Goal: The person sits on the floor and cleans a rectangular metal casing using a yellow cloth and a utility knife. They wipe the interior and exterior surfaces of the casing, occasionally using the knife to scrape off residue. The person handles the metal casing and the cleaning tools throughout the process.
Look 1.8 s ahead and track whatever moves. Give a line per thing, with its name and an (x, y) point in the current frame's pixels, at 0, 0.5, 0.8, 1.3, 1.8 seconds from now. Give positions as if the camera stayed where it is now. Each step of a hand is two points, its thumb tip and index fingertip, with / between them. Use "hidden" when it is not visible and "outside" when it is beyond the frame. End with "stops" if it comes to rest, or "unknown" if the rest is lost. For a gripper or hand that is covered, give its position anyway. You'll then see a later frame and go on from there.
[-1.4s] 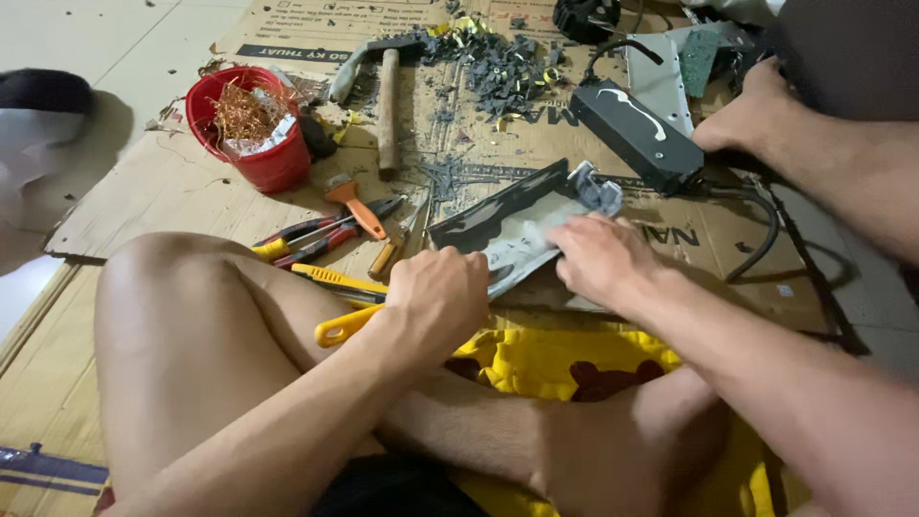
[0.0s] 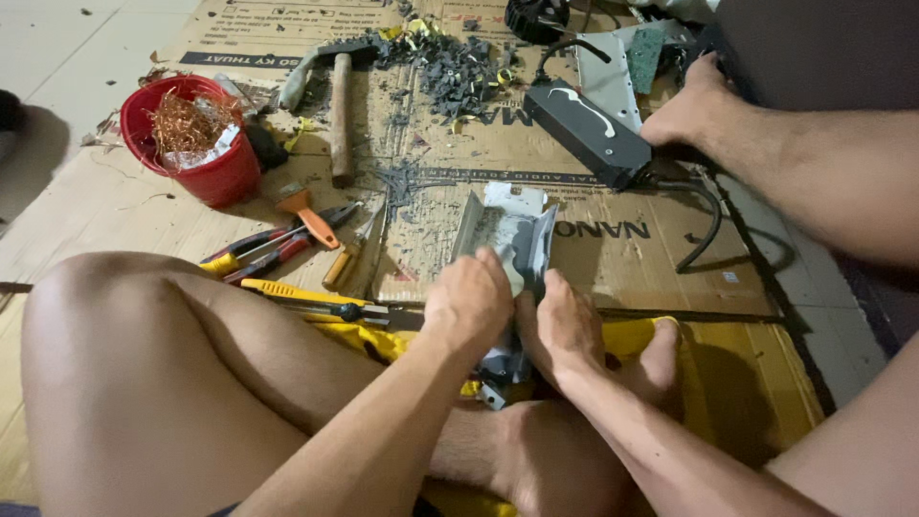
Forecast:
left hand: (492, 270)/(487, 298) (473, 260)/(470, 278) (479, 252)/(475, 272) (481, 264)/(479, 280) (470, 249)/(464, 267)
right hand: (544, 277)/(529, 294) (517, 296)/(524, 301) stops

